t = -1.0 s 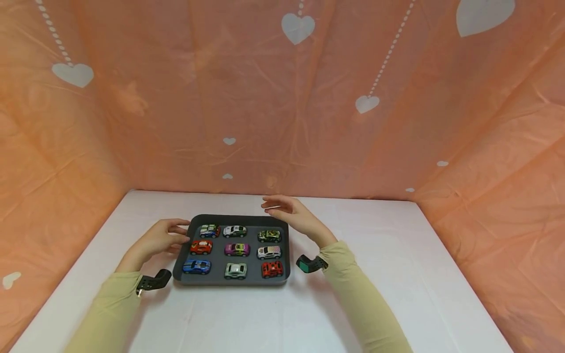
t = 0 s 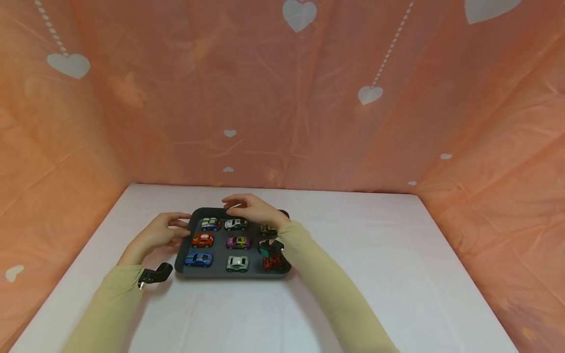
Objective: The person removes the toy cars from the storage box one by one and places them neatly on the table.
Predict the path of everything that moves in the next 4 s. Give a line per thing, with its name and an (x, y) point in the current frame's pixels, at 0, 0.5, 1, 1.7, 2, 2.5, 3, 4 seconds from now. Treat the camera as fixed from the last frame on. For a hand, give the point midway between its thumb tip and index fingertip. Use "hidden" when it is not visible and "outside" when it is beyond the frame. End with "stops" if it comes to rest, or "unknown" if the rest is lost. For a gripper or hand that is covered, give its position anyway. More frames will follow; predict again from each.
white, blue and green toy car: (211, 225) (211, 225) (211, 225) (213, 225) (212, 226) (212, 228) (215, 226) (264, 209)
right hand: (220, 207) (208, 219) (206, 221) (212, 221) (211, 224) (210, 226) (213, 223) (264, 207)

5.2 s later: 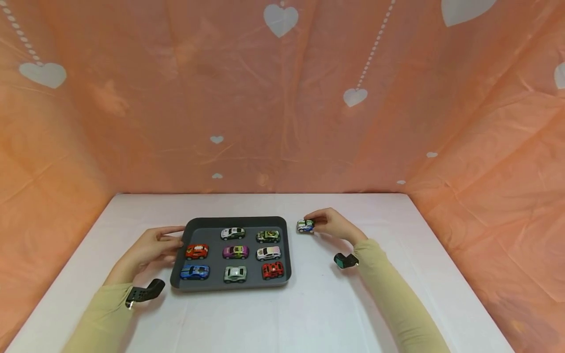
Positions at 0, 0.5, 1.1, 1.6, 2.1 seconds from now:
right hand: (306, 225) (304, 228) (304, 226) (302, 218) (282, 211)

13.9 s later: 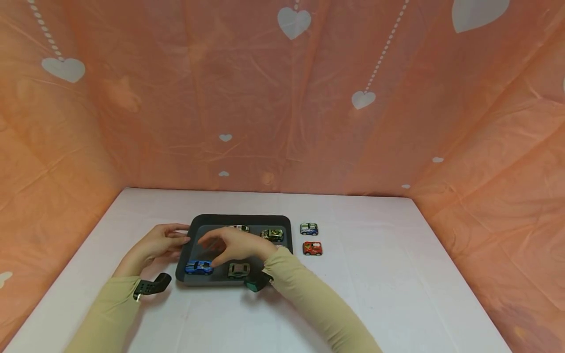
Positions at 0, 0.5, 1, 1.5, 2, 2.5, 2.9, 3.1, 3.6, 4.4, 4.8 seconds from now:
blue toy car: (200, 268) (200, 268) (200, 268) (198, 266) (199, 267) (198, 267) (198, 267) (198, 267) (201, 268) (236, 249) (275, 242)
right hand: (200, 256) (196, 260) (195, 264) (195, 268) (195, 268) (195, 268) (196, 266) (197, 266) (200, 266) (236, 248) (273, 244)

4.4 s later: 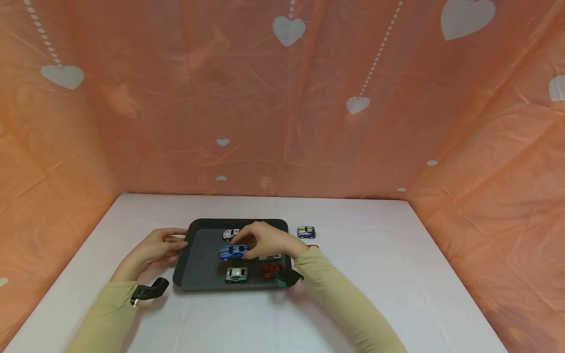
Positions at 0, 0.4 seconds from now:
blue toy car: (233, 252) (272, 245)
right hand: (234, 252) (271, 247)

